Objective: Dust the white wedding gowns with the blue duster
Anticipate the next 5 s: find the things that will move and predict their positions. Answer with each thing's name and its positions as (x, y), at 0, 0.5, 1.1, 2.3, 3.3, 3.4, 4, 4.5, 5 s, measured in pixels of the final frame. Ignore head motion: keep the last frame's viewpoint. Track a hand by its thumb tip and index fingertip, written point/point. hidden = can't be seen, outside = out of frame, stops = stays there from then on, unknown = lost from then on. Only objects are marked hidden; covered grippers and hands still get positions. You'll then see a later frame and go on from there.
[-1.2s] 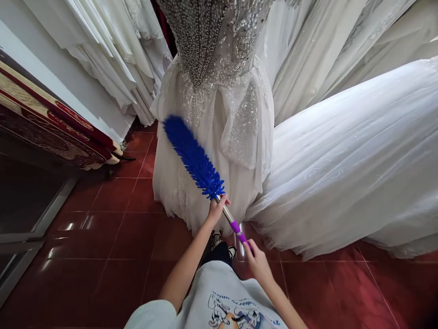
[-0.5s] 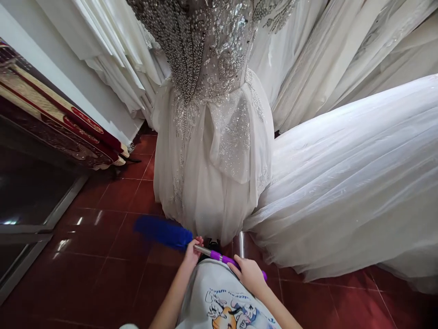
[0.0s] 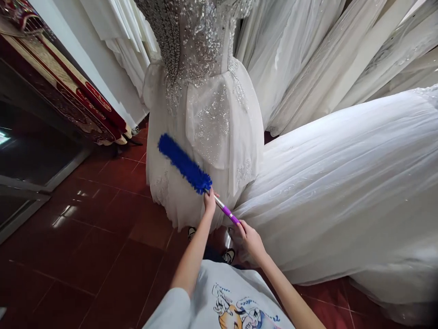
blue duster with purple handle: (201, 182) (179, 224) (191, 201) (140, 230) (245, 245) (243, 233) (229, 205) (225, 201) (227, 223)
left hand: (212, 187)/(216, 193) (190, 223)/(193, 225) (201, 204)/(201, 207) (157, 227)/(158, 223) (246, 240)/(251, 242) (245, 227)/(249, 231) (236, 206)/(240, 211) (235, 208)/(236, 210) (236, 227)/(239, 235)
right hand: (240, 225)/(236, 225) (229, 249)/(230, 249) (223, 230)/(224, 233) (190, 238)/(193, 235) (292, 248)/(279, 240) (303, 241)/(287, 229) (280, 234)/(270, 225) (289, 252)/(276, 240) (274, 272)/(266, 262)

